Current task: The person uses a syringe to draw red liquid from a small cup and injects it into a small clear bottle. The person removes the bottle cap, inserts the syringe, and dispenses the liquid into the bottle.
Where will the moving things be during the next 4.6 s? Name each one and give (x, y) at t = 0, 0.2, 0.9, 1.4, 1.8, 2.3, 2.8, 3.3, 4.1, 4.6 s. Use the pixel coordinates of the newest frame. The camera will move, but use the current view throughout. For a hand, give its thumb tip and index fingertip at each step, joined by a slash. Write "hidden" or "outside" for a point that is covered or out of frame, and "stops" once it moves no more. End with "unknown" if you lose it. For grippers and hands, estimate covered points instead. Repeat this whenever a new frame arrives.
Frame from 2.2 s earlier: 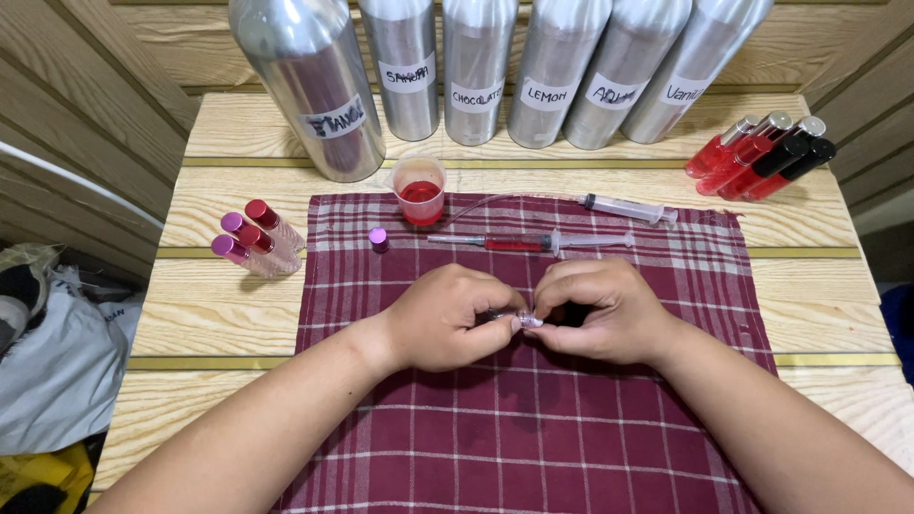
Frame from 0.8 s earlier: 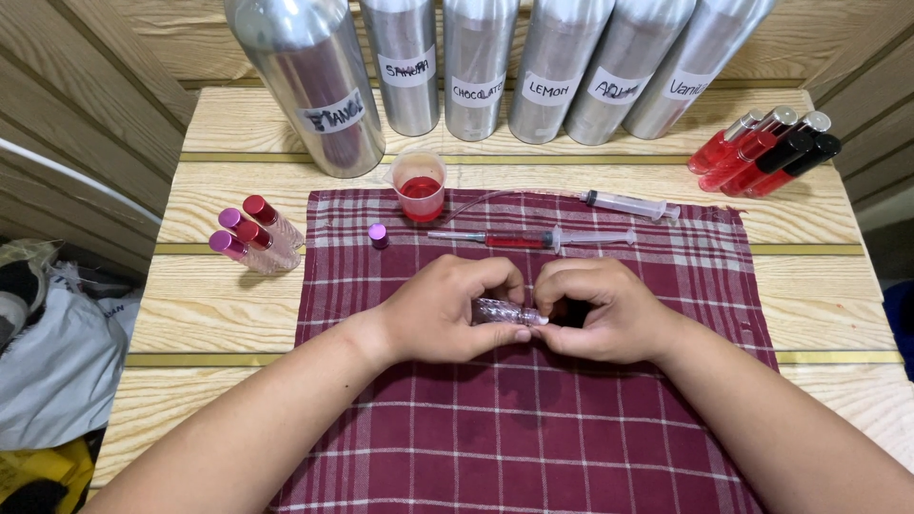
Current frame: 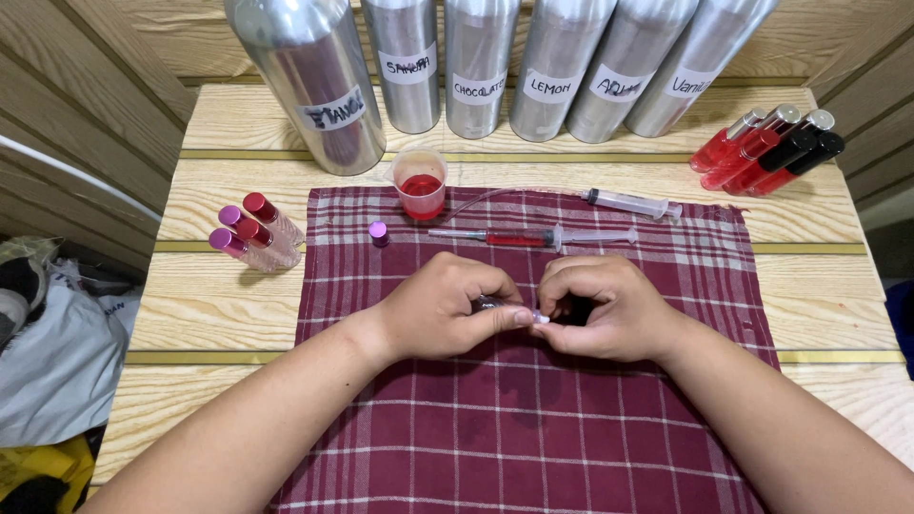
small clear bottle: (493, 304) (493, 302) hidden hidden (506, 303) (509, 300) (506, 292) (503, 285) (499, 283) (508, 282)
small roller-ball bottle plug: (540, 318) (542, 317) (543, 318) (549, 319) (546, 321) (545, 307) (543, 306) (535, 287) stops
left hand: (532, 314)/(524, 312) (530, 306)/(524, 314) (529, 302)/(524, 314) (534, 306)/(530, 309) (531, 307)/(530, 309) (529, 299)/(535, 304) (528, 303)/(535, 302) (522, 273)/(525, 282) (527, 283)/(527, 277) (522, 285)/(528, 279)
right hand: (530, 329)/(546, 320) (531, 326)/(545, 320) (530, 328)/(550, 320) (529, 327)/(552, 323) (530, 329)/(550, 324) (535, 320)/(540, 305) (535, 313)/(535, 305) (536, 294)/(540, 287) (541, 289)/(543, 293) (544, 287)/(545, 286)

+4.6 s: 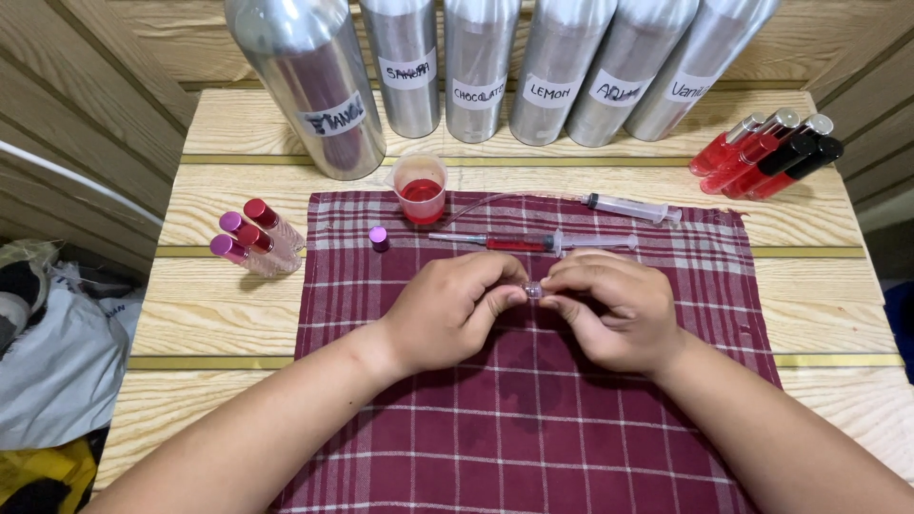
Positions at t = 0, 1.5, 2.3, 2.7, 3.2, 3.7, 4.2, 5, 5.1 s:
small clear bottle: (507, 286) (512, 283) (510, 273) (509, 280) (500, 269) stops
small roller-ball bottle plug: (536, 290) (544, 288) (556, 268) (556, 268) (550, 274) (551, 282) (549, 279) (545, 287) (545, 287)
left hand: (521, 289)/(527, 282) (518, 289)/(524, 269) (517, 284)/(524, 257) (522, 294)/(529, 264) (498, 274)/(529, 249) stops
right hand: (543, 291)/(544, 290) (546, 291)/(552, 288) (560, 279)/(561, 260) (558, 280)/(560, 258) (550, 286)/(552, 276) (546, 290)/(556, 278) (549, 290)/(556, 272) (549, 291)/(550, 284) (549, 290)/(550, 284)

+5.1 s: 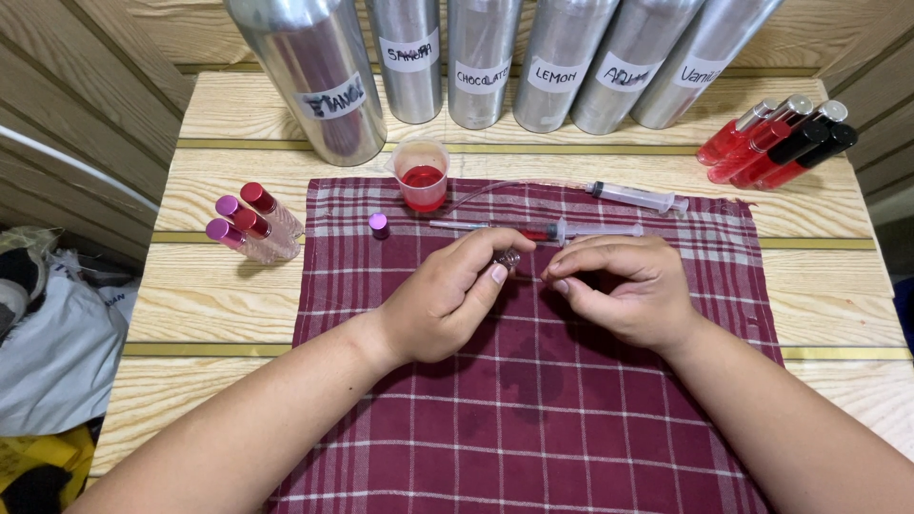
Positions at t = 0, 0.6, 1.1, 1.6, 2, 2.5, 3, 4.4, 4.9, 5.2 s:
small clear bottle: (504, 260) (504, 260) (501, 258) (500, 264) (478, 255) (461, 255) (468, 273) (466, 279) (459, 267) (455, 261)
small roller-ball bottle plug: (548, 278) (550, 271) (595, 213) hidden hidden hidden (583, 228) stops
needle syringe with red liquid: (547, 231) (547, 231) (547, 231) (547, 231) (540, 236) (578, 234) (598, 243) (618, 263) stops
clear plastic needle cap: (456, 224) (456, 224) (456, 224) (456, 224) (469, 230) (486, 237) (507, 258) (511, 262) (511, 272) (513, 275)
left hand: (499, 262)/(534, 238) (499, 264)/(534, 237) (510, 265)/(525, 231) (518, 275)/(516, 244) (506, 259)/(481, 228) (484, 251)/(466, 233) (510, 268)/(490, 220) (501, 257)/(512, 258) (507, 264)/(516, 272) (510, 266)/(518, 273)
right hand: (553, 282)/(553, 275) (559, 280)/(557, 264) (601, 217)/(600, 205) (596, 218)/(593, 211) (555, 246)/(541, 218) (597, 234)/(585, 219) (614, 232)/(595, 205) (563, 276)/(534, 245) (550, 281)/(543, 257) (546, 280)/(547, 261)

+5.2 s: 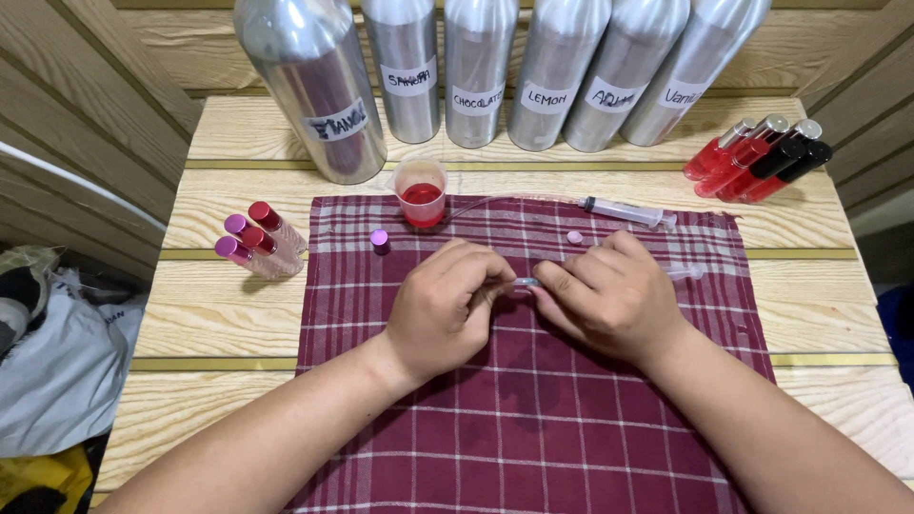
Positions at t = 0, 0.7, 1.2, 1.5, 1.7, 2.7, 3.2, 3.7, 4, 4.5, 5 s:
small clear bottle: (452, 271) (441, 254) (460, 267) (456, 268) (456, 269) (473, 279) (480, 272) (489, 264) (477, 266) (494, 261) (496, 274)
needle syringe with red liquid: (607, 277) (639, 253) (638, 251) (625, 231) (647, 211) (638, 241) (657, 212) (669, 210) (650, 217) (624, 224) (645, 210)
clear plastic needle cap: (507, 283) (477, 233) (490, 261) (495, 278) (487, 287) (490, 294) (500, 299) hidden hidden hidden hidden
left hand: (505, 275)/(512, 281) (468, 236)/(467, 229) (489, 267)/(489, 238) (496, 259)/(467, 221) (469, 282)/(460, 243) (473, 301)/(484, 260) (482, 312)/(514, 262) (470, 281)/(490, 248) (476, 276)/(488, 231) (490, 280)/(512, 240) (494, 295)/(513, 252)
right hand: (539, 288)/(540, 270) (570, 246)/(572, 228) (573, 238)/(579, 218) (591, 244)/(592, 200) (635, 219)/(642, 164) (642, 275)/(604, 191) (651, 217)/(613, 191) (676, 209)/(622, 186) (656, 216)/(612, 202) (631, 220)/(629, 169) (653, 202)/(644, 184)

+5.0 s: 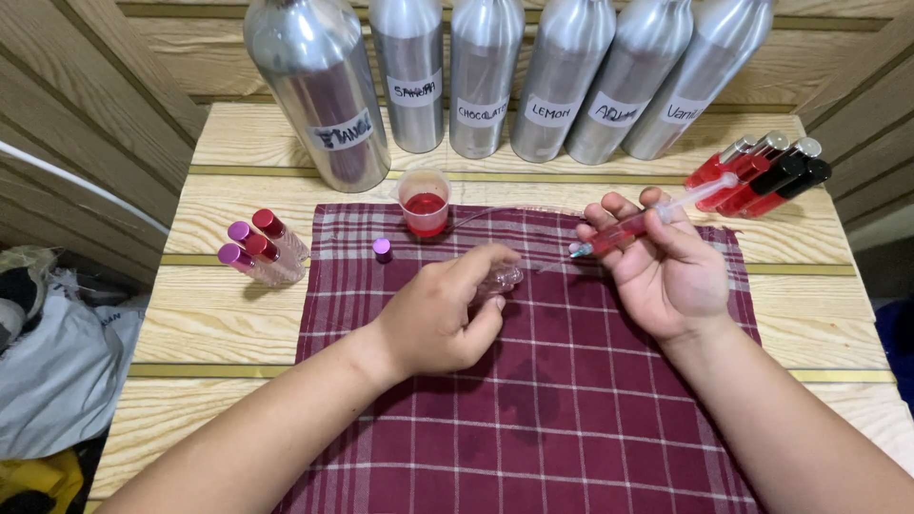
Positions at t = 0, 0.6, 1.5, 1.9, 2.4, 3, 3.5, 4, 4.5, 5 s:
needle syringe with red liquid: (647, 220) (635, 242) (634, 243) (630, 247) (611, 252) (590, 257) (584, 250) (589, 257) (597, 260) (606, 260)
left hand: (496, 302)/(516, 259) (492, 311)/(515, 285) (490, 311)/(514, 284) (492, 309)/(514, 283) (493, 306)/(508, 287) (495, 303)/(505, 288) (492, 298)/(493, 297) (491, 304)/(504, 290) stops
right hand: (654, 213)/(646, 195) (767, 204)/(659, 232) (771, 207)/(658, 235) (762, 198)/(656, 249) (745, 197)/(611, 224) (737, 212)/(584, 229) (728, 202)/(573, 243) (725, 210)/(588, 250) (734, 213)/(598, 254) (743, 215)/(611, 252)

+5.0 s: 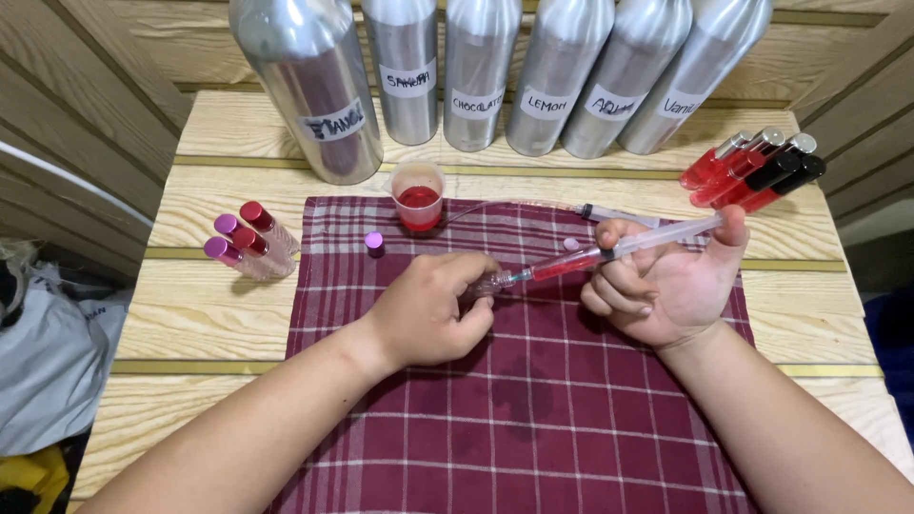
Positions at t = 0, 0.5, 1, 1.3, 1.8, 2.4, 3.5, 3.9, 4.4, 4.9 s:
right hand: (740, 210)/(607, 247) (745, 211)/(612, 248) (745, 218)/(609, 251) (748, 220)/(610, 250) (747, 221)/(608, 250) (745, 222)/(612, 249) (772, 220)/(606, 257) (770, 220)/(611, 258) (763, 222)/(621, 266) (756, 219)/(623, 269)

